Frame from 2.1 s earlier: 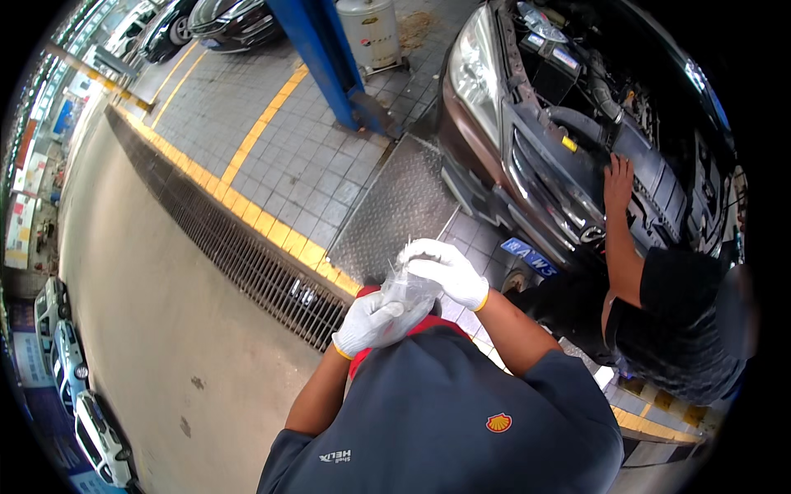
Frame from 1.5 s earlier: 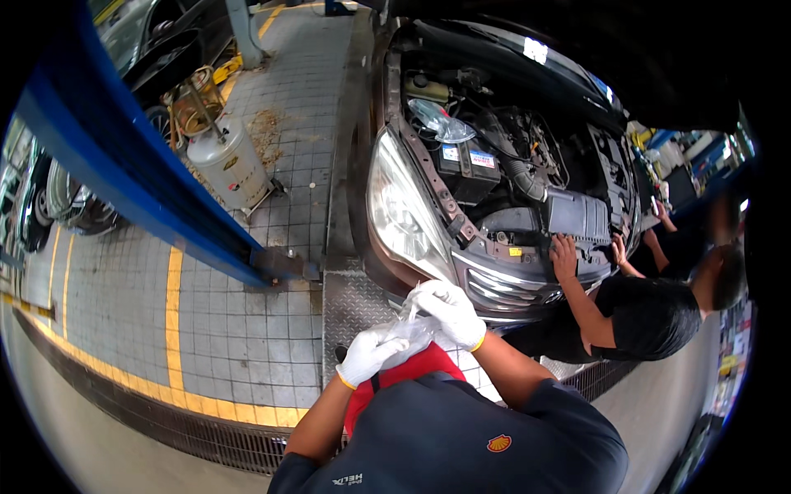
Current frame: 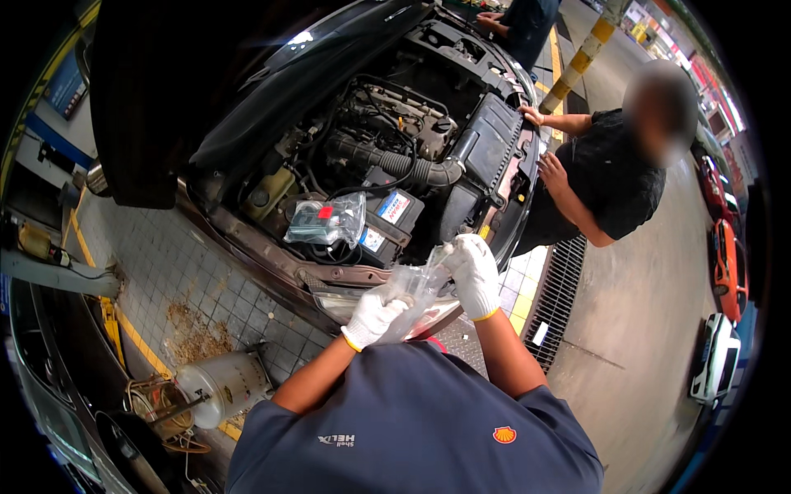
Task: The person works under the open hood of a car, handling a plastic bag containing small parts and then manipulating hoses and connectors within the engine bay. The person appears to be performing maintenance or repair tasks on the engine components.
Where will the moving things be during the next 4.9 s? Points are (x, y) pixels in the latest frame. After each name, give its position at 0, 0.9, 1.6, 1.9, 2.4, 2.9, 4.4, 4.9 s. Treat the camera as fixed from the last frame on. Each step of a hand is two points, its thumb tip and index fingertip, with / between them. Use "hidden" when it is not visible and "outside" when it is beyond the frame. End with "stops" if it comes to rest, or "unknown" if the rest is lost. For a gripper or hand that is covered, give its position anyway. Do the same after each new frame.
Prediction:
clear bag of zip ties: (412, 294) (324, 198) (247, 130) (251, 130) stops
white zip tie: hidden (481, 210) (393, 289) (391, 281) (400, 263) (427, 196) (401, 183) hidden
black corrugated cable: (402, 177) (402, 177) (402, 177) (402, 177) (409, 161) (368, 143) (377, 144) (375, 148)
left hand: (404, 302)/(408, 302) (323, 211)/(323, 209) (269, 130)/(258, 118) (284, 144)/(268, 118) (411, 176)/(401, 164) (357, 147)/(350, 148) (367, 150)/(361, 154) (363, 144)/(356, 151)
right hand: (464, 239)/(459, 238) (490, 217)/(485, 216) (423, 262)/(418, 264) (422, 265)/(413, 264) (417, 269)/(410, 259) (432, 200)/(426, 196) (387, 160)/(387, 166) (367, 165)/(365, 166)

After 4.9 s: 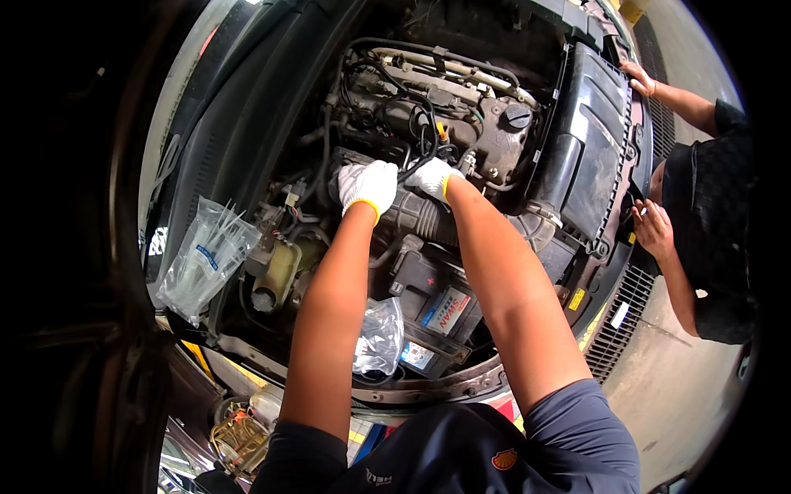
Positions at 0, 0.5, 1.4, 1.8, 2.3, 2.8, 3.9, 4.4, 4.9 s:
left hand: (388, 167)/(382, 173) (382, 165)/(374, 164) (372, 154)/(369, 165) (386, 151)/(366, 176) (392, 152)/(375, 170) (388, 153)/(384, 167) (395, 165)/(392, 165) (398, 167)/(397, 169) (398, 167)/(399, 170)
right hand: (405, 183)/(402, 180) (398, 179)/(397, 173) (407, 175)/(407, 177) (400, 170)/(403, 174) (396, 164)/(399, 171) (419, 185)/(413, 187) (401, 170)/(399, 169) (409, 170)/(405, 170) (412, 170)/(406, 168)

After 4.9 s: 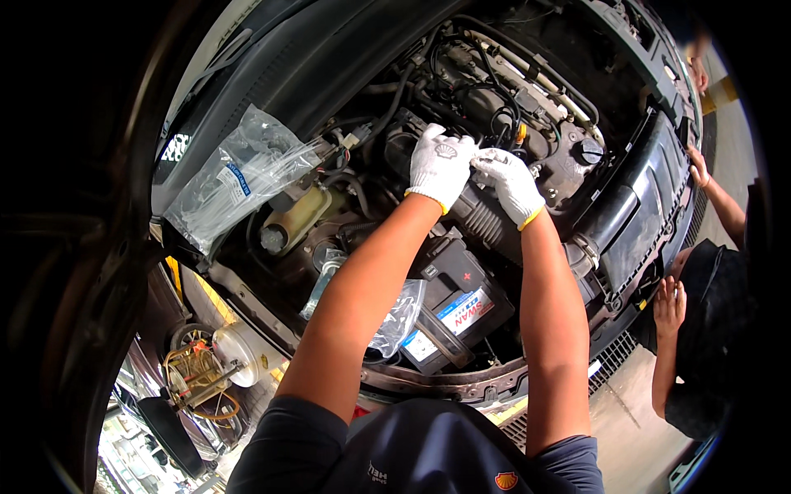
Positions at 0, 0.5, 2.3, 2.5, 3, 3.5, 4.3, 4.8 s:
white zip tie: (477, 149) (479, 152) (493, 158) (487, 158) stops
black corrugated cable: hidden hidden (479, 175) (478, 177) (476, 182) (470, 186) (468, 195) (473, 189)
left hand: (464, 151)/(462, 155) (467, 155)/(463, 156) (471, 166)/(476, 159) (475, 172)/(480, 162) (477, 170)/(477, 163) (471, 168)/(472, 159) (476, 174)/(476, 167) (475, 172)/(475, 167)
right hand: (478, 159)/(471, 156) (475, 165)/(477, 164) (480, 170)/(482, 174) (483, 169)/(484, 172) (489, 166)/(489, 172) (485, 164)/(482, 170) (482, 167)/(483, 175) (485, 168)/(487, 176)

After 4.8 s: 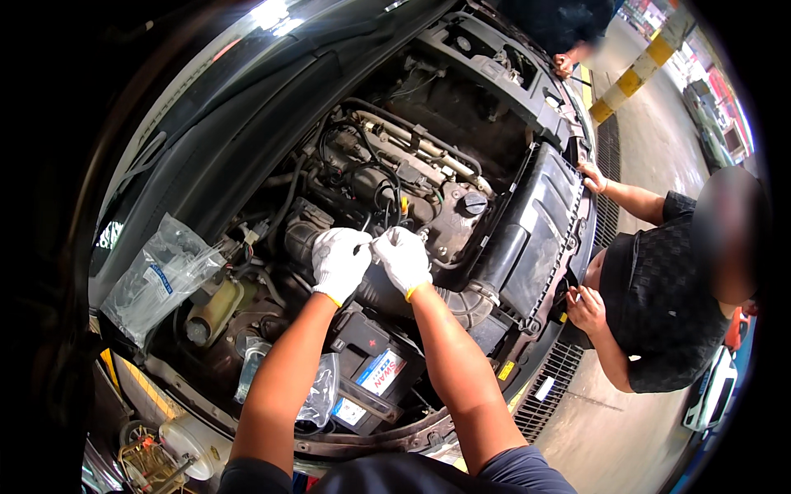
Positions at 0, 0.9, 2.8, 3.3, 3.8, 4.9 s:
white zip tie: (371, 237) (365, 234) (376, 248) (380, 254) hidden hidden
black corrugated cable: (368, 263) (358, 267) (364, 236) (327, 277) stops
left hand: (368, 247)/(367, 242) (360, 242)/(360, 235) (356, 243)/(344, 243) (291, 402)/(278, 385) (330, 447)/(315, 426) (196, 276)/(179, 252)
right hand: (377, 242)/(380, 249) (368, 238)/(370, 252) (401, 257)/(397, 247) (427, 417)/(426, 412) (429, 407)/(428, 404) (417, 446)/(415, 433)

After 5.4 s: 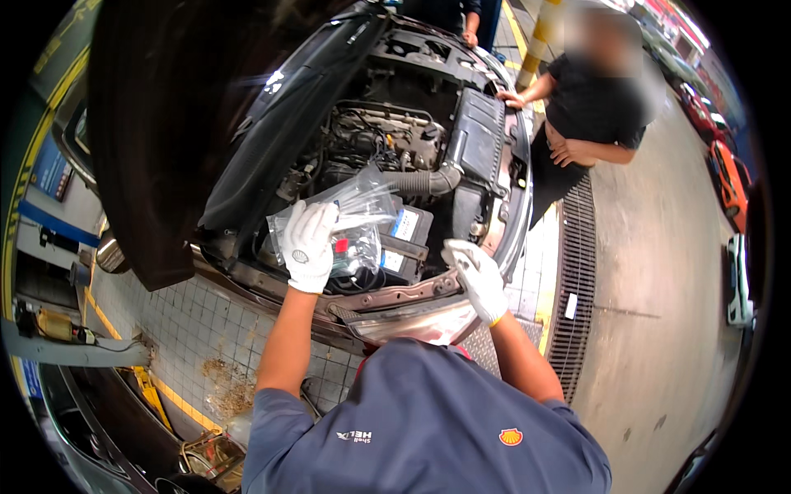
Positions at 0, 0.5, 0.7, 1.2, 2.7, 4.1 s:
clear bag of zip ties: (336, 216) (379, 246) (362, 250) (259, 184) (240, 180) (240, 180)
white zip tie: hidden (423, 239) (430, 243) (503, 270) (426, 281) hidden
plastic parts bag with red label: (350, 253) (350, 253) (350, 253) (350, 253) (350, 253) (354, 270)
left hand: (329, 225)/(334, 205) (371, 259)/(384, 241) (356, 264)/(364, 243) (261, 189)/(261, 169) (412, 288)/(410, 283) (351, 261)/(356, 250)
right hand: (456, 260)/(450, 247) (446, 245)/(444, 244) (461, 250)/(457, 246) (515, 266)/(513, 274) (439, 285)/(431, 283) (372, 283)/(366, 272)

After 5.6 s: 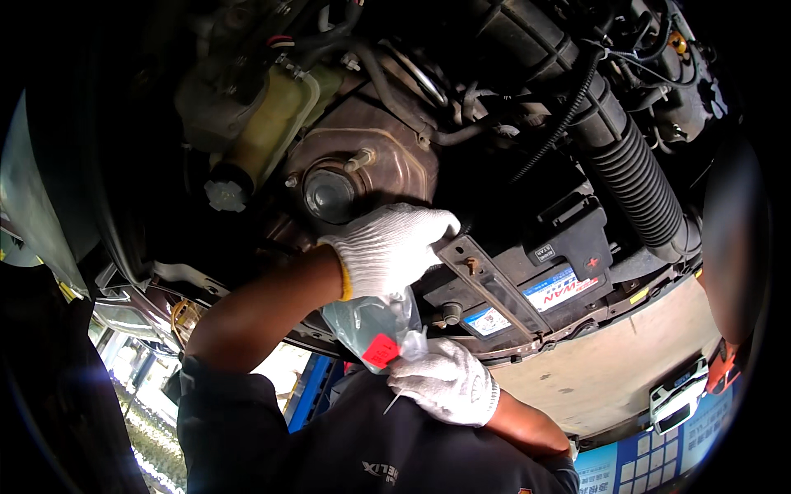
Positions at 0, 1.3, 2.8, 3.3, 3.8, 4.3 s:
white zip tie: (393, 401) (484, 268) hidden hidden hidden hidden
plastic parts bag with red label: (377, 330) (404, 339) stops
left hand: (429, 252)/(448, 229) (445, 260)/(461, 230) (435, 186)/(446, 191) (419, 160)/(438, 169) (423, 181)/(439, 178) (427, 174)/(459, 175)
right hand: (411, 392)/(394, 385) (519, 288)/(519, 280) (505, 241)/(499, 230) (485, 238)/(481, 225) (447, 220)/(441, 208) (450, 230)/(450, 216)

